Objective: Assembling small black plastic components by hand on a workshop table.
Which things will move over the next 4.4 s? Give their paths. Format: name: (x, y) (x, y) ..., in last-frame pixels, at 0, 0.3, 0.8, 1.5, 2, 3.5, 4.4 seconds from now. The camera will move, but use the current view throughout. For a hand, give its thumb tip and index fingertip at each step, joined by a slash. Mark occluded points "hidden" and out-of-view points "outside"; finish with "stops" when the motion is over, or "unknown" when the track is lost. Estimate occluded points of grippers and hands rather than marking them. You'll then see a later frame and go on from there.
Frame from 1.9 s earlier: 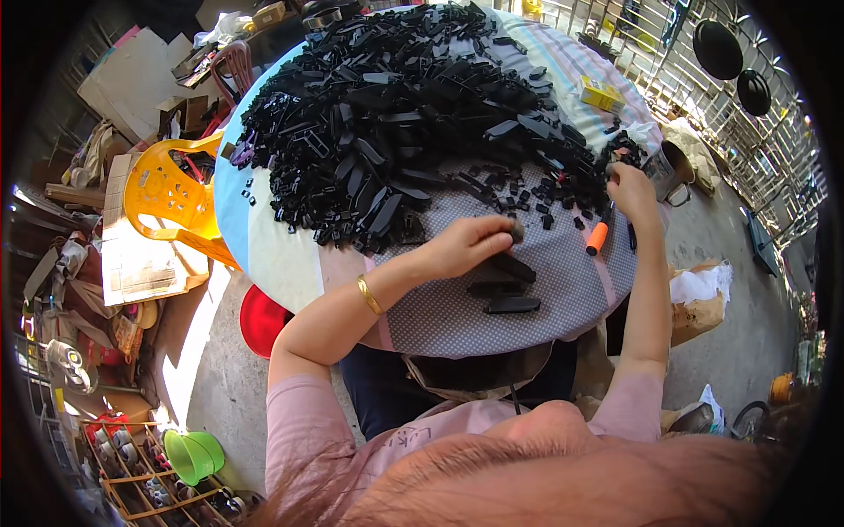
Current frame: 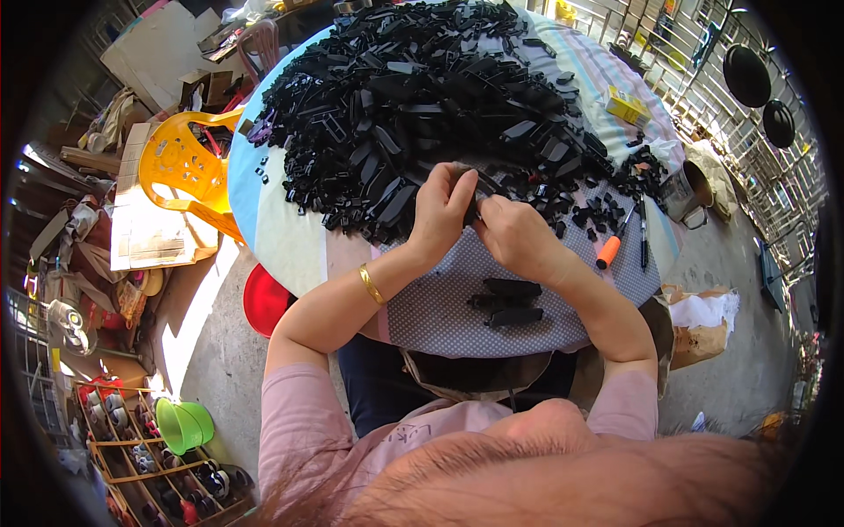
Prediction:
black oblong plastic shell: (470, 211) (486, 243) (492, 270) stops
left hand: (471, 173)/(468, 178) (505, 218)/(498, 209) (498, 203)/(493, 181) (477, 176)/(494, 173) (478, 176)/(490, 184) (475, 173)/(488, 191) (480, 179)/(497, 183)
right hand: (477, 229)/(484, 223) (576, 168)/(572, 154) (533, 179)/(540, 176) (531, 189)/(539, 175) (505, 188)/(503, 176) (520, 204)/(522, 190) (513, 180)/(512, 170)

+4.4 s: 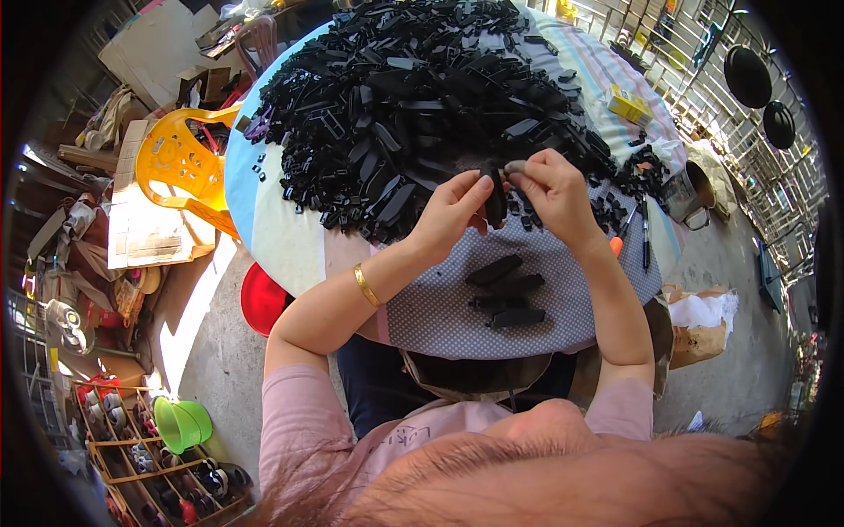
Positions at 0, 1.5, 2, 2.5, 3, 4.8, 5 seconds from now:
black oblong plastic shell: (493, 194) (485, 211) (486, 203) (513, 271) (502, 302) stops
black oblong plastic shell: hidden hidden hidden hidden (503, 180) (474, 205) (477, 199)
left hand: (483, 178)/(500, 181) (490, 196)/(479, 205) (484, 178)/(490, 211) (514, 281)/(523, 255) (501, 202)/(500, 177) (468, 174)/(467, 168) (467, 170)/(465, 163)
right hand: (516, 179)/(515, 169) (494, 211)/(502, 209) (508, 204)/(514, 180) (560, 164)/(560, 147) (514, 184)/(510, 182) (477, 220)/(488, 218) (475, 232)/(487, 220)

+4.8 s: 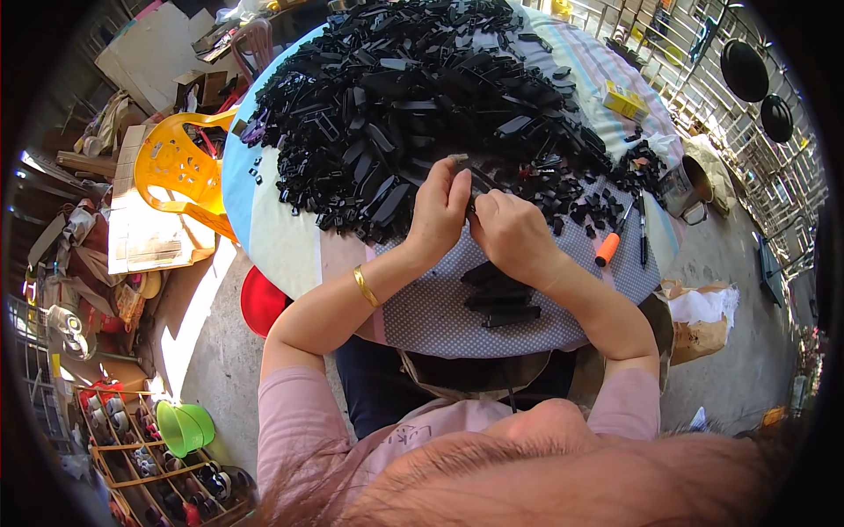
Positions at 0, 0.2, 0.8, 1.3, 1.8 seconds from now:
black oblong plastic shell: (470, 204) (472, 198) (483, 196) (488, 198) (480, 209)
left hand: (463, 174)/(462, 168) (462, 170)/(460, 163) (471, 174)/(492, 177) (479, 180)/(493, 177) (480, 186)/(482, 180)
right hand: (473, 219)/(483, 217) (470, 231)/(483, 219) (565, 179)/(568, 169) (505, 179)/(501, 172) (495, 199)/(504, 198)

